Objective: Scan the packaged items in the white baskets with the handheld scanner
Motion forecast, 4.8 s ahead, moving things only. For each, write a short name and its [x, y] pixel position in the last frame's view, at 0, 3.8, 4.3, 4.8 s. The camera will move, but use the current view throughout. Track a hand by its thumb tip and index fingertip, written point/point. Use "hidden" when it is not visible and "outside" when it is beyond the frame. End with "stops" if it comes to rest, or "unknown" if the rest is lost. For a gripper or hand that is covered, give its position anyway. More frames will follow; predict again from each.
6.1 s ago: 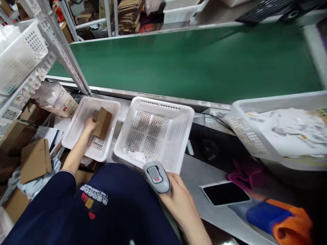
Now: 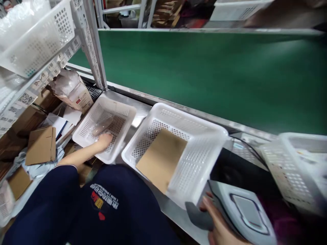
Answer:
gray handheld barcode scanner: [240, 214] [201, 133] [179, 174] [185, 180]
item in clear plastic bag: [102, 129] [144, 142] [148, 139] [157, 130]
right hand: [197, 192]/[216, 198] [193, 141]/[200, 145] [173, 181]/[177, 172] [180, 189]/[181, 180]

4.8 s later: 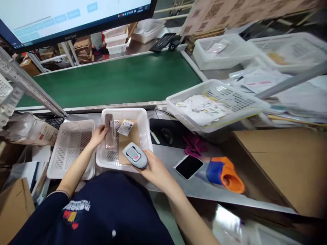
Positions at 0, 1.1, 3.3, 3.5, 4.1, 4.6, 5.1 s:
gray handheld barcode scanner: [135, 155] hidden hidden hidden [172, 152] [115, 154] [155, 162]
item in clear plastic bag: [109, 131] [123, 131] hidden hidden hidden hidden hidden
small flat slotted cardboard box: hidden hidden [82, 142] [92, 128] [119, 140] stops
white printed label slip: hidden hidden [84, 164] [85, 161] [87, 156] [100, 132] [111, 148]
left hand: [107, 128]/[108, 130] [124, 145]/[130, 132] [82, 146]/[78, 146] [87, 138]/[85, 140] [82, 158]/[84, 156] [96, 135]/[95, 136] [84, 167]/[84, 163]

